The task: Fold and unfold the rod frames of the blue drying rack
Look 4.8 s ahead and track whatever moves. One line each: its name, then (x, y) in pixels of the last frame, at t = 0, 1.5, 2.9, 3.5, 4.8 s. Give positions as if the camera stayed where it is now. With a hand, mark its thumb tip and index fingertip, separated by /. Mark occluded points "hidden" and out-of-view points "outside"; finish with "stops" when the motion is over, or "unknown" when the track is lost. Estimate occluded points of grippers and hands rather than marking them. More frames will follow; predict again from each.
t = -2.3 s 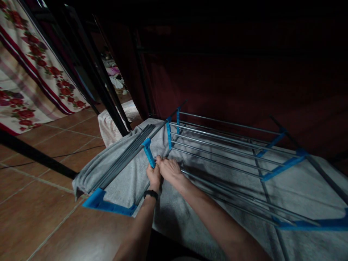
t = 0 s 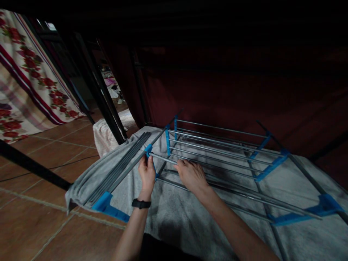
blue and grey drying rack: (217, 170) (209, 166) (209, 165) (211, 168) (211, 168)
grey metal rod: (220, 181) (203, 170) (202, 170) (205, 172) (205, 171)
left hand: (151, 157)/(151, 153) (153, 166)/(147, 157) (177, 166)/(186, 159) (223, 176)/(234, 175) (244, 184)/(258, 183)
right hand: (175, 167)/(177, 168) (173, 163)/(175, 162) (316, 182)/(299, 184) (314, 184)/(302, 186) (318, 183)/(303, 187)

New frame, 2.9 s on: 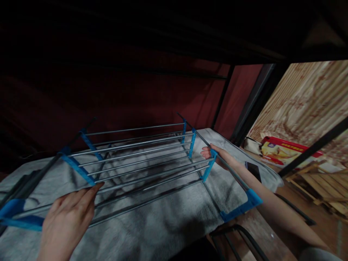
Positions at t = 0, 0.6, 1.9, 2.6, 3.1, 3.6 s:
grey metal rod: (144, 179) (147, 180) (147, 179) (143, 180) (137, 181) (145, 182)
left hand: (95, 202)/(108, 185) (156, 176)/(166, 170) (175, 172)/(184, 165) (175, 172)/(184, 165) (176, 170)/(176, 159) unknown

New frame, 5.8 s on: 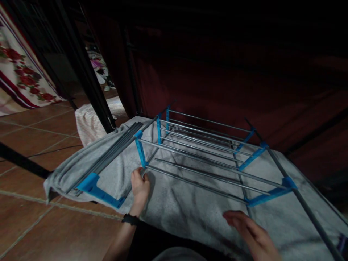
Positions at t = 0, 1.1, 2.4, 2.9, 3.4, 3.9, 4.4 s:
blue and grey drying rack: (201, 161) (201, 165) (198, 160) (194, 158) (196, 158) (201, 161) (201, 162)
grey metal rod: (204, 174) (204, 178) (204, 175) (197, 174) (198, 175) (203, 172) (203, 172)
left hand: (145, 174)/(143, 169) (150, 176)/(151, 172) (146, 164)/(146, 161) (146, 163)/(143, 163) (145, 163)/(145, 165) (146, 162)/(145, 164) (148, 160)/(146, 161)
right hand: (228, 216)/(219, 210) (185, 173)/(182, 172) (177, 174)/(173, 171) (156, 166)/(155, 165) (151, 166)/(148, 162) (155, 157)/(150, 152) (153, 158)/(151, 156)

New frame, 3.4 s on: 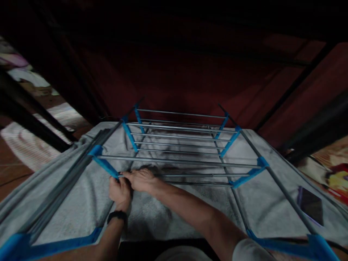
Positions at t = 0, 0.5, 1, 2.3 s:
left hand: (122, 177)/(123, 179) (123, 175)/(122, 177) (123, 174)/(121, 174) (117, 165)/(117, 164)
right hand: (127, 180)/(124, 175) (129, 170)/(123, 165) (126, 171)/(125, 169) (119, 169)/(124, 169)

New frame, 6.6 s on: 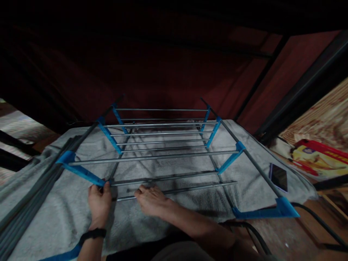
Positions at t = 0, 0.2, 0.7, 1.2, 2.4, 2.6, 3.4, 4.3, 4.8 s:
grey metal rod: (177, 191) (185, 192) (167, 200) (153, 192) (159, 182) (157, 184) (162, 192) stops
right hand: (141, 202)/(136, 200) (145, 202)/(143, 203) (130, 204)/(128, 204) (117, 189)/(118, 188) (117, 183)/(116, 180) (115, 184)/(114, 181) (139, 202)/(135, 202) (218, 178)/(225, 169) (233, 162)/(244, 152)

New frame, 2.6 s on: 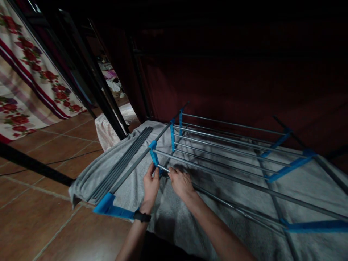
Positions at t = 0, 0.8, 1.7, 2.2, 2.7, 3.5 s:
blue and grey drying rack: (219, 169) (213, 169) (210, 166) (212, 163) stops
grey metal rod: (228, 178) (228, 178) (228, 178) (228, 178) (219, 170) (213, 169)
grey metal rod: (213, 197) (214, 208) (218, 211) stops
left hand: (157, 168)/(156, 161) (162, 171)/(160, 170) (162, 173)/(159, 177) (178, 181)/(176, 171) (290, 199)/(304, 197) (284, 200)/(297, 195)
right hand: (170, 175)/(169, 171) (184, 202)/(179, 198) (285, 233)/(301, 227) (338, 230)/outside outside outside

